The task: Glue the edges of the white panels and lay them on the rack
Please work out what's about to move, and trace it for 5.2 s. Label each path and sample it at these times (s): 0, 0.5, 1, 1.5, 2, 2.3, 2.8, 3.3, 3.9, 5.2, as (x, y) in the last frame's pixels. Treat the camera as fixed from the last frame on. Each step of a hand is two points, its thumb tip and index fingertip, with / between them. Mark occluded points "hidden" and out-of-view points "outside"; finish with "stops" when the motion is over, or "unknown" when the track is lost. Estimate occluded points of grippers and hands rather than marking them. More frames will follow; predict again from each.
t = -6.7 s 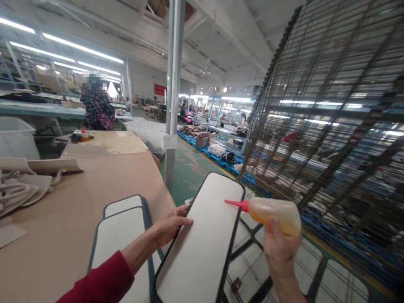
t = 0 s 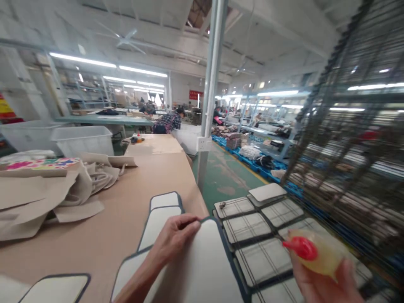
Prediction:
white panel with dark border: (199, 269) outside outside outside outside outside outside outside outside outside
left hand: (196, 220)/(198, 225) outside outside outside outside outside outside outside outside (281, 265)/(259, 263)

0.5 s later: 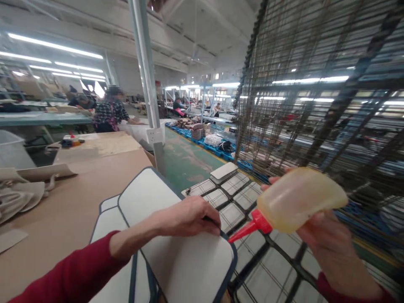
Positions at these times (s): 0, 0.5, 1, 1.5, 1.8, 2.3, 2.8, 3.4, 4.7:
glue squeeze bottle with red nozzle: (297, 200) (314, 212) (312, 215) (311, 217) (309, 217) (309, 219) (307, 205) (282, 200) (283, 212)
white panel with dark border: (177, 244) (200, 257) (196, 259) (187, 264) (179, 269) (169, 263) (168, 252) (165, 258) (160, 267)
left hand: (219, 231)/(221, 240) (245, 263)/(243, 264) (245, 268)/(242, 270) (237, 265)/(233, 267) (236, 264)/(224, 258) (220, 235)/(213, 236) (218, 235)/(213, 237) (222, 255)/(215, 252) (199, 208)/(190, 214)
right hand: (311, 205)/(293, 172) (336, 222)/(302, 178) (332, 228)/(301, 179) (333, 232)/(297, 181) (333, 230)/(299, 184) (324, 230)/(310, 190) (327, 215)/(304, 178) (297, 209)/(276, 171) (297, 218)/(282, 186)

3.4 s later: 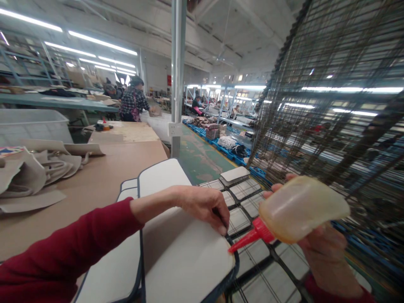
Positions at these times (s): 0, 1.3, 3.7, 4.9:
glue squeeze bottle with red nozzle: (299, 209) (298, 221) hidden (273, 218)
white panel with dark border: (180, 236) (172, 244) (171, 239) (171, 245)
left hand: (232, 245)/(224, 242) (212, 201)/(202, 206) (193, 186)/(184, 189) (190, 185)/(184, 192)
right hand: (316, 219)/(296, 179) (313, 229)/(300, 196) unknown

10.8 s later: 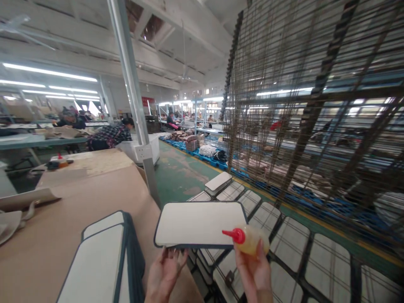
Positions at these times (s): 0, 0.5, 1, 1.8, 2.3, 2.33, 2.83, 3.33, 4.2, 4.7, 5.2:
glue squeeze bottle with red nozzle: (251, 240) (248, 237) (252, 250) (286, 213) (288, 218) (288, 219) (290, 225) (289, 233) (295, 238) (298, 240) (298, 251)
white panel with dark border: (201, 224) (210, 222) (196, 235) (150, 276) (147, 282) (147, 283) (147, 285) (144, 281) (144, 269) (146, 267) (149, 272)
left hand: (167, 248)/(167, 237) (188, 234)/(186, 222) (204, 214)/(205, 213) (173, 241)/(184, 236) (169, 243)/(183, 236) (169, 243)/(183, 235) (166, 242)/(181, 236) (165, 239)/(180, 235) (164, 233)/(177, 232) (163, 230)/(175, 228) (166, 229)/(176, 228)
right hand: (260, 237)/(249, 232) (260, 235)/(248, 229) (269, 246)/(252, 238) (290, 215)/(286, 194) (293, 224)/(288, 197) (293, 224)/(288, 197) (291, 229)/(280, 209) (299, 245)/(285, 207) unknown

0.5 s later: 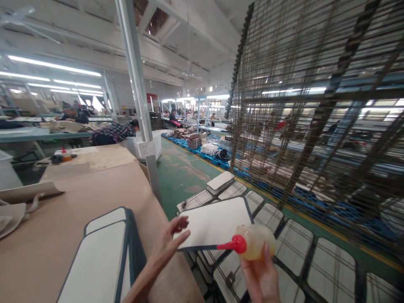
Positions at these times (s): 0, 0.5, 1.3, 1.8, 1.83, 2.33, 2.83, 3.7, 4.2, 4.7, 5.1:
glue squeeze bottle with red nozzle: (254, 242) (258, 256) (299, 220) (301, 226) (301, 227) (304, 234) (304, 243) (308, 247) (309, 249) (310, 261) (302, 256)
white panel with dark border: (213, 224) (199, 237) (153, 280) (150, 287) (150, 288) (150, 291) (147, 286) (147, 273) (149, 270) (151, 275) (161, 270)
left hand: (191, 236)/(188, 223) (208, 215)/(208, 214) (178, 245)/(188, 239) (174, 247)/(187, 239) (174, 247)/(187, 238) (171, 246)/(186, 239) (169, 242)/(185, 237) (168, 235)/(181, 234) (166, 231)/(178, 229) (170, 230)/(179, 229) (173, 230)/(181, 229)
right hand: (267, 241)/(253, 233) (277, 253)/(258, 242) (305, 223)/(298, 200) (309, 233)/(301, 203) (309, 234)/(301, 203) (304, 238)/(292, 216) (317, 258)/(298, 215) unknown

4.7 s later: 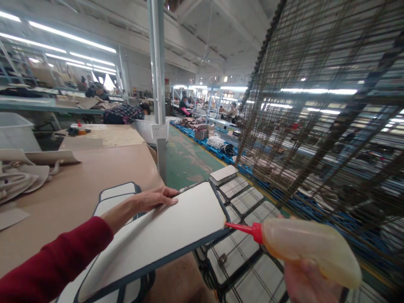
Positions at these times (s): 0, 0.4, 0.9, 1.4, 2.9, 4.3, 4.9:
glue squeeze bottle with red nozzle: (307, 247) (300, 242) (284, 231) (271, 227) (265, 240) (273, 240) (263, 246)
white panel with dark border: (161, 237) (169, 235) (172, 236) (172, 237) (177, 239) (185, 215) (183, 215)
left hand: (179, 204)/(186, 205) (181, 205)/(188, 206) (181, 206)/(188, 207) (181, 205)/(184, 210) (189, 195)/(188, 201) (191, 179)/(185, 184) (190, 179)/(184, 184)
right hand: (295, 246)/(301, 232) (284, 239)/(295, 233) (279, 230)/(288, 225) (265, 227)/(273, 228) (262, 240)/(271, 224) (275, 245)/(272, 224) (262, 252)/(262, 234)

